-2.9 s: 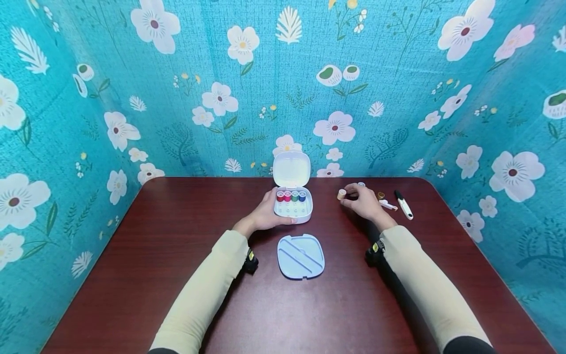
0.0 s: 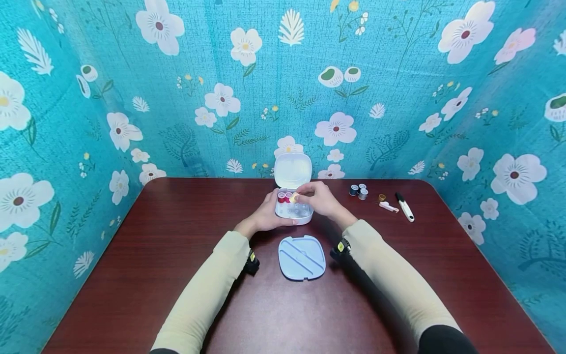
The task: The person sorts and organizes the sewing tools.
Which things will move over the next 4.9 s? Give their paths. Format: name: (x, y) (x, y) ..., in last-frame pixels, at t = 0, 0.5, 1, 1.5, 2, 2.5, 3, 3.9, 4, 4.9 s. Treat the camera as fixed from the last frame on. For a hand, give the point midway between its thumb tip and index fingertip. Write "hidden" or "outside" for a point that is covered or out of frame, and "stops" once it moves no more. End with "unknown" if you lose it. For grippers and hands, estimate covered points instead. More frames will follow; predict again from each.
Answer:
peach thread spool: (294, 198) (289, 200) (286, 202) (284, 203) stops
right hand: (300, 196) (293, 197) (290, 200) (288, 203) (287, 202) (287, 202) (290, 202) (298, 204) (300, 204) (314, 205)

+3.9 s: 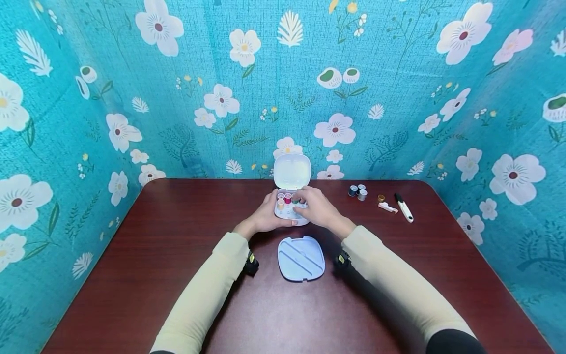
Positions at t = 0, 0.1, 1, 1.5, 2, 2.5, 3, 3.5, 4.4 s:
right hand: (298, 204) (299, 204) (313, 205) (321, 206) (334, 204) (346, 201) (359, 200) (367, 197) (371, 191)

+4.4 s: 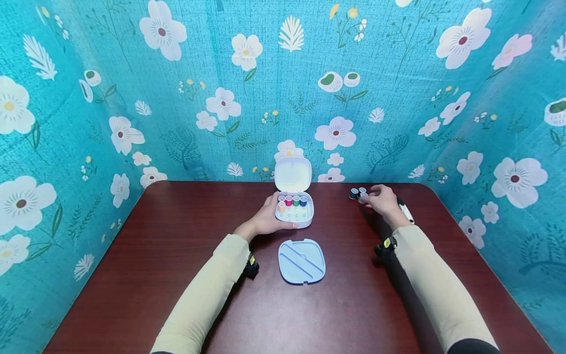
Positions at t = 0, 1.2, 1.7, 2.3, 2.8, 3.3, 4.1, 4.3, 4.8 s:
gray thread spool: (363, 198) (345, 199) (330, 199) (314, 198) (301, 199) (294, 201) (290, 205) stops
right hand: (372, 193) (351, 198) (337, 196) (320, 196) (306, 199) (300, 200) (295, 205) stops

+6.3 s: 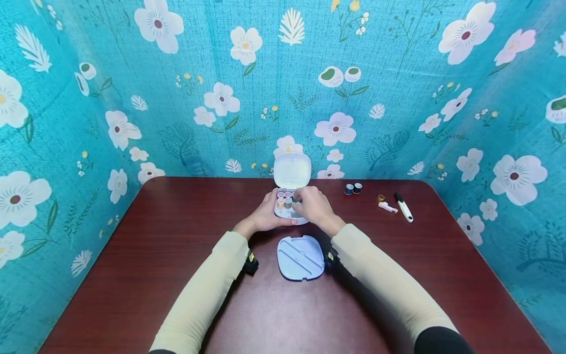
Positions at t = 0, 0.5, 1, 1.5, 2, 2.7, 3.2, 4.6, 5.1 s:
dark blue thread spool: (348, 189) (348, 189) (348, 189) (348, 189) (348, 189) (348, 189) (348, 189) (333, 194) (324, 199)
right hand: (298, 201) (306, 201) (317, 203) (327, 204) (342, 201) (359, 196) (357, 193) (336, 193) (330, 195)

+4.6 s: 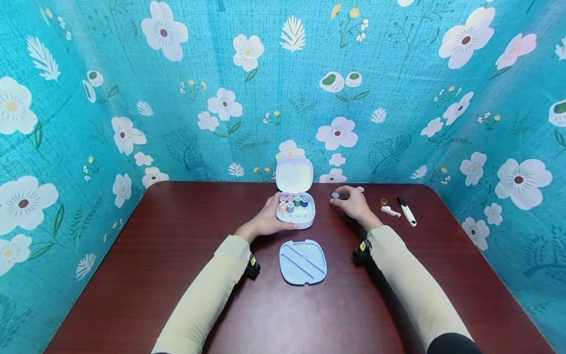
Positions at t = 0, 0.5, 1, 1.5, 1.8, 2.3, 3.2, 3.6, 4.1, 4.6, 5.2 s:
dark blue thread spool: (335, 198) (326, 203) (317, 200) (306, 201) (303, 202) (300, 203) (298, 206) stops
right hand: (338, 197) (332, 199) (323, 197) (312, 198) (309, 199) (304, 203) (300, 205) (300, 204) (304, 204) (310, 206) (317, 206)

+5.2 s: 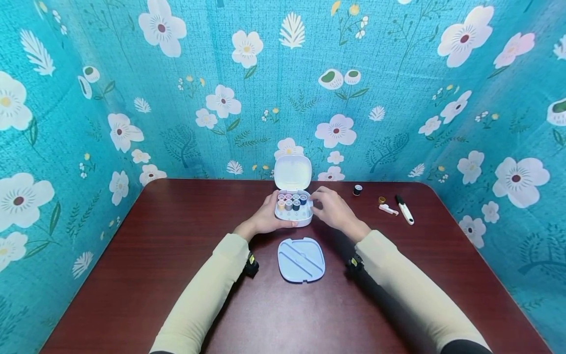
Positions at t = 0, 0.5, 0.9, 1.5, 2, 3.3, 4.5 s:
right hand: (316, 204) (322, 205) (330, 203) (346, 202) (357, 200) (368, 187) (358, 189)

